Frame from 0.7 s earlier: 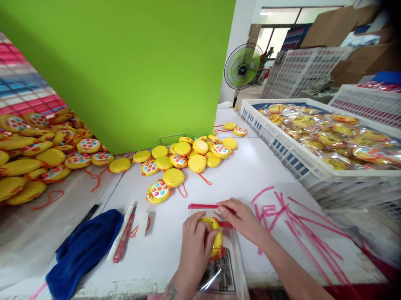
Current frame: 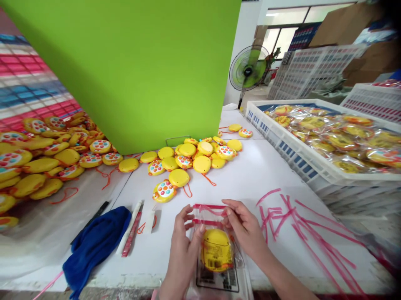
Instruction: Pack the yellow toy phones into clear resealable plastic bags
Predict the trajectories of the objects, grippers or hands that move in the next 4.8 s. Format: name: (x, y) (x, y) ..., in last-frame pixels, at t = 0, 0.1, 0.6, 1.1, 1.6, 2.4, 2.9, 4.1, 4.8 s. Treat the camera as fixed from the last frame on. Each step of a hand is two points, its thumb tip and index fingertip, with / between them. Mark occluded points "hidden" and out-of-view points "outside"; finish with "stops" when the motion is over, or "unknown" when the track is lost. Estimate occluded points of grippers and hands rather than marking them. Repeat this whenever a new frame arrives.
yellow toy phone: (217, 250) (216, 251) (219, 252) (221, 253) (217, 248) (217, 249) (217, 248) (348, 121) hidden
clear plastic bag: (216, 248) (215, 249) (219, 254) (221, 252) (218, 245) (217, 246) (217, 244) (348, 122) hidden
left hand: (201, 224)/(190, 207) (204, 226)/(192, 208) (209, 223)/(213, 224) (211, 226)/(217, 223) (205, 220)/(204, 216) (205, 223)/(203, 218) (202, 222)/(204, 218) (206, 223)/(209, 230) (214, 234)/(217, 228)
right hand: (228, 210)/(223, 203) (229, 211)/(224, 204) (224, 217)/(214, 211) (220, 206)/(216, 200) (278, 183)/(287, 176) (251, 183)/(252, 180) (228, 216)/(223, 213) (288, 181)/(287, 175) (316, 184)/(323, 178)

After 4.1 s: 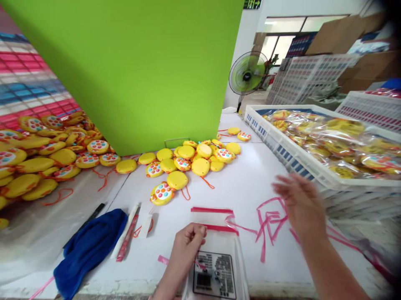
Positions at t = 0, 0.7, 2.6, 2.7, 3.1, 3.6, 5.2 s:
yellow toy phone: (162, 193) (162, 193) (178, 219) (166, 209) (213, 193) (222, 211) (218, 248)
clear plastic bag: (216, 257) (216, 257) (216, 257) (216, 257) (216, 257) (218, 255) (206, 268)
small white block: (147, 225) (147, 225) (147, 225) (147, 225) (147, 225) (147, 225) (117, 215)
left hand: (204, 227)/(206, 234) (212, 238)/(215, 232) unknown
right hand: (285, 185)/(285, 179) (313, 188)/(320, 183) (179, 223)/(171, 223) (174, 210)/(156, 209) (217, 199)/(211, 185) (223, 203)/(218, 194) (130, 210)/(113, 215)

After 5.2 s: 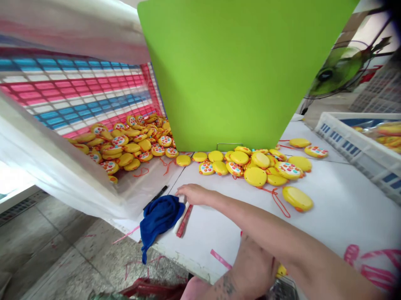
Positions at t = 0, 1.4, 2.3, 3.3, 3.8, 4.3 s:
yellow toy phone: (281, 270) (287, 276) (292, 272) (282, 269) (287, 268) (308, 253)
clear plastic bag: (283, 283) (306, 278) (310, 274) (292, 265) (297, 266) (318, 252)
small white block: (182, 197) (190, 193) stops
left hand: (283, 255)/(288, 242) (266, 237)/(263, 225) (281, 242)/(289, 241) (265, 234)/(263, 239) (258, 240)/(266, 246) (268, 245)/(263, 254)
right hand: (189, 197)/(176, 196) (312, 236)/(301, 223) (282, 230)/(270, 213) (292, 240)/(286, 237) (308, 246)/(306, 249) (337, 231)/(323, 217)

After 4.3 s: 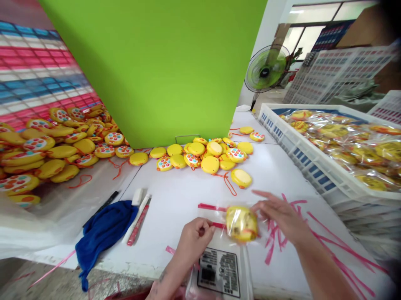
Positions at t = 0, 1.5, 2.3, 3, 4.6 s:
yellow toy phone: (241, 178) (245, 227) (221, 234) (223, 252) (223, 245)
clear plastic bag: (221, 258) (221, 259) (221, 258) (223, 255) (223, 247)
left hand: (213, 227)/(209, 237) (226, 238)/(223, 231) (223, 236)/(221, 235) (208, 223)/(202, 206) (208, 218)/(207, 216)
right hand: (259, 202)/(253, 192) (242, 211)/(232, 204) (233, 214)/(228, 214) (241, 210)/(237, 197) (258, 198)/(258, 192)

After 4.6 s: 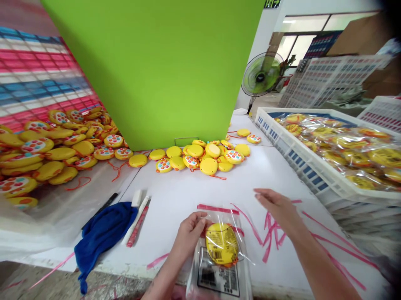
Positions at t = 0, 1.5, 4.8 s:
left hand: (207, 218)/(207, 216) (204, 224)/(208, 226) unknown
right hand: (256, 198)/(255, 192) (240, 215)/(241, 219) (255, 246)/(249, 235)

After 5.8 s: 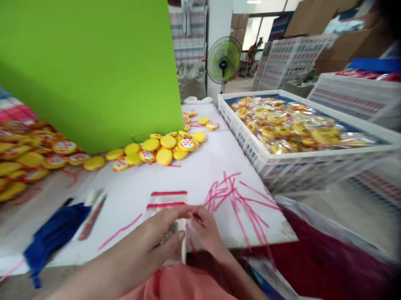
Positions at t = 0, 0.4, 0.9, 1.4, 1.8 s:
right hand: (190, 215)/(184, 212) (180, 217)/(174, 212) (184, 175)/(180, 169) (163, 137)/(164, 135) (165, 148)/(164, 144)

